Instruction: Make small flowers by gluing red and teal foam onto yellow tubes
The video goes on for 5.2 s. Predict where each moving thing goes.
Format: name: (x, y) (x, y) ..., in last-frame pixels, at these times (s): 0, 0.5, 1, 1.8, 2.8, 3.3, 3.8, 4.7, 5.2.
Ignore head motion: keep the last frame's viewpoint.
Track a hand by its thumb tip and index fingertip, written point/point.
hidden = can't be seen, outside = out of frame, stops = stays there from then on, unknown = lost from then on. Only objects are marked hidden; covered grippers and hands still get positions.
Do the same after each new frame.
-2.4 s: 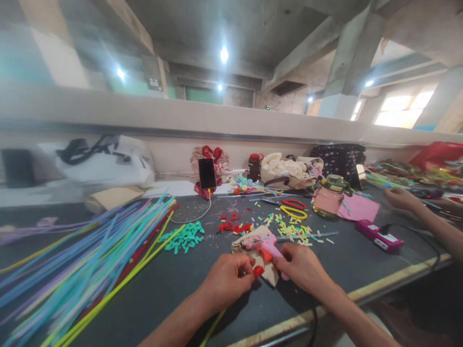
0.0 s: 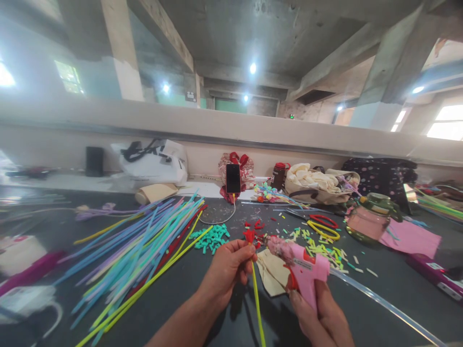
yellow tube with red flower head: (256, 289) (256, 289) (255, 288) (246, 302) (234, 331) outside outside outside outside
small red foam piece: (255, 256) (258, 249) (257, 249) (262, 256) (252, 294) (261, 297) hidden hidden hidden
left hand: (256, 247)/(253, 257) (258, 249)/(255, 258) (256, 249)/(255, 257) (259, 257)/(258, 269) (250, 293)/(246, 310) (256, 315)/(253, 328) (255, 319)/(251, 335) (257, 317)/(254, 329) (253, 311)/(250, 323)
right hand: (294, 292)/(293, 274) (290, 290)/(290, 272) (288, 290)/(288, 274) (306, 279)/(310, 283) (264, 296)/(258, 302) (269, 293)/(266, 302) (264, 303)/(264, 314) (268, 306)/(267, 319) (275, 291)/(263, 298)

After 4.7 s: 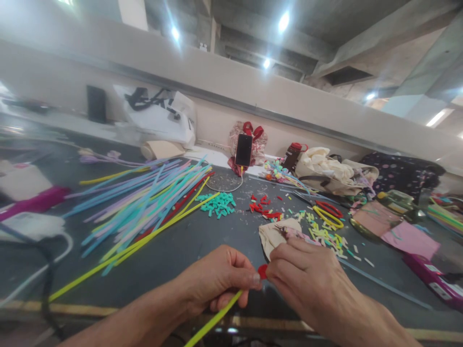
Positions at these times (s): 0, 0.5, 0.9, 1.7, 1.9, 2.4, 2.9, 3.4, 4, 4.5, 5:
yellow tube with red flower head: (229, 307) (229, 301) (237, 293) (251, 271) (250, 270) (237, 268) (236, 269) (240, 271) (238, 270) (240, 267) (230, 266)
left hand: (263, 282)/(258, 291) (260, 276)/(255, 285) (259, 265)/(251, 281) unknown
right hand: (276, 275)/(273, 285) (289, 263)/(274, 267) (275, 266)/(267, 257) (263, 263)/(254, 258) (263, 262)/(254, 253) (262, 255)/(255, 235) (261, 250)/(251, 233) (260, 263)/(248, 239) (254, 261)/(243, 254) (252, 247)/(244, 255) (243, 249)/(241, 256)

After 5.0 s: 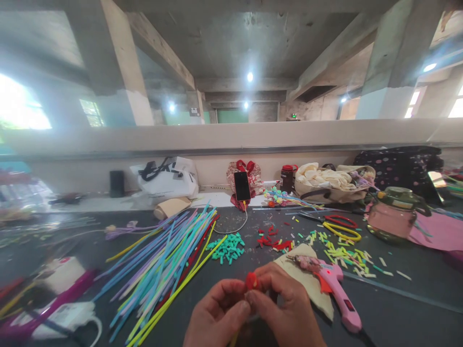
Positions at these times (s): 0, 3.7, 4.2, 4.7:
yellow tube with red flower head: (242, 314) (247, 317) (244, 322) (232, 310)
left hand: (253, 301)/(244, 294) (248, 294)/(248, 296) (252, 301)/(250, 306) (240, 283)/(240, 287)

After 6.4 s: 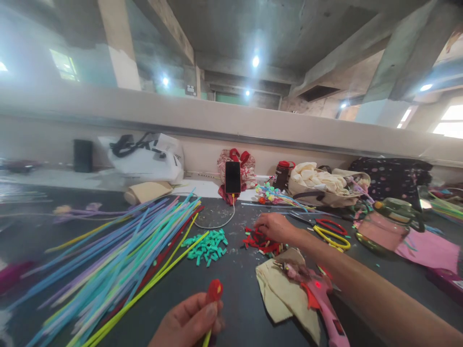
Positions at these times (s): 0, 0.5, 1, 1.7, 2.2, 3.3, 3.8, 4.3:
pink hot glue gun: (317, 288) (317, 288) (317, 288) (317, 288) (317, 288) (317, 288) (318, 288) (356, 263)
yellow tube with red flower head: hidden hidden (205, 335) outside outside outside outside (259, 346)
small red foam piece: hidden (250, 229) (249, 243) (230, 340) (232, 342) (240, 327) hidden hidden
right hand: (259, 231)/(257, 228) (251, 228)/(250, 225) (257, 245)/(254, 247) outside (232, 341)/outside (340, 319)/(339, 319) (329, 301)/(335, 322) (372, 279)/(368, 285)

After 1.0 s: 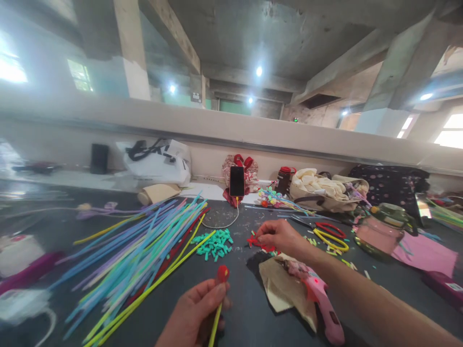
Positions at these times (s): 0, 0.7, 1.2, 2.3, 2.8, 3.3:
pink hot glue gun: (314, 286) (314, 286) (314, 286) (316, 283) (317, 284) (352, 261)
yellow tube with red flower head: (218, 310) (228, 343) outside (234, 337) (261, 332) (262, 328)
small red foam piece: (254, 240) (240, 315) (241, 317) (247, 306) hidden hidden
left hand: (230, 283)/(228, 289) (240, 309)/(238, 322) (239, 307)/(239, 324) (248, 301)/(247, 311) (294, 289)/(291, 296) (295, 291)/(291, 298)
right hand: (261, 241)/(258, 243) (245, 323)/(241, 324) (242, 314)/(243, 323) (335, 307)/(335, 309) (326, 294)/(332, 313) (365, 273)/(362, 280)

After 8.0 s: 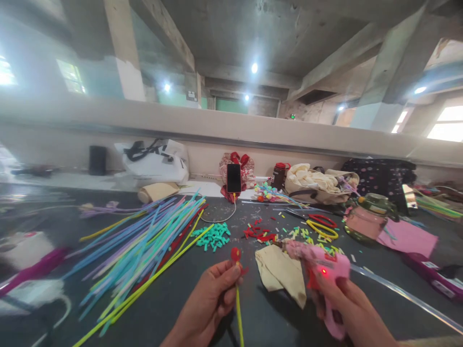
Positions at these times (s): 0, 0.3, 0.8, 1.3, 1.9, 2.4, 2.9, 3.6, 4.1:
pink hot glue gun: (324, 268) (301, 259) (302, 259) (302, 259) (302, 259) hidden hidden hidden hidden
yellow tube with red flower head: (238, 301) (240, 299) (256, 310) (259, 314) (252, 321) (245, 327) (243, 328) (241, 327) (240, 324)
small red foam piece: (244, 272) (248, 274) (266, 291) (268, 296) (279, 282) hidden hidden hidden hidden
left hand: (242, 269)/(242, 275) (243, 268)/(241, 275) (264, 284)/(265, 293) (266, 291)/(263, 312) (272, 290)/(268, 317) (269, 297)/(270, 319) (267, 299)/(268, 319) (268, 299)/(265, 317) (267, 297)/(263, 315)
right hand: (315, 275)/(313, 302) (296, 262)/(306, 278) (288, 299)/(280, 291) (276, 300)/(272, 301) (284, 278)/(284, 284) (280, 288)/(278, 294) (277, 292)/(277, 300) (273, 294)/(274, 300) (277, 287)/(271, 296)

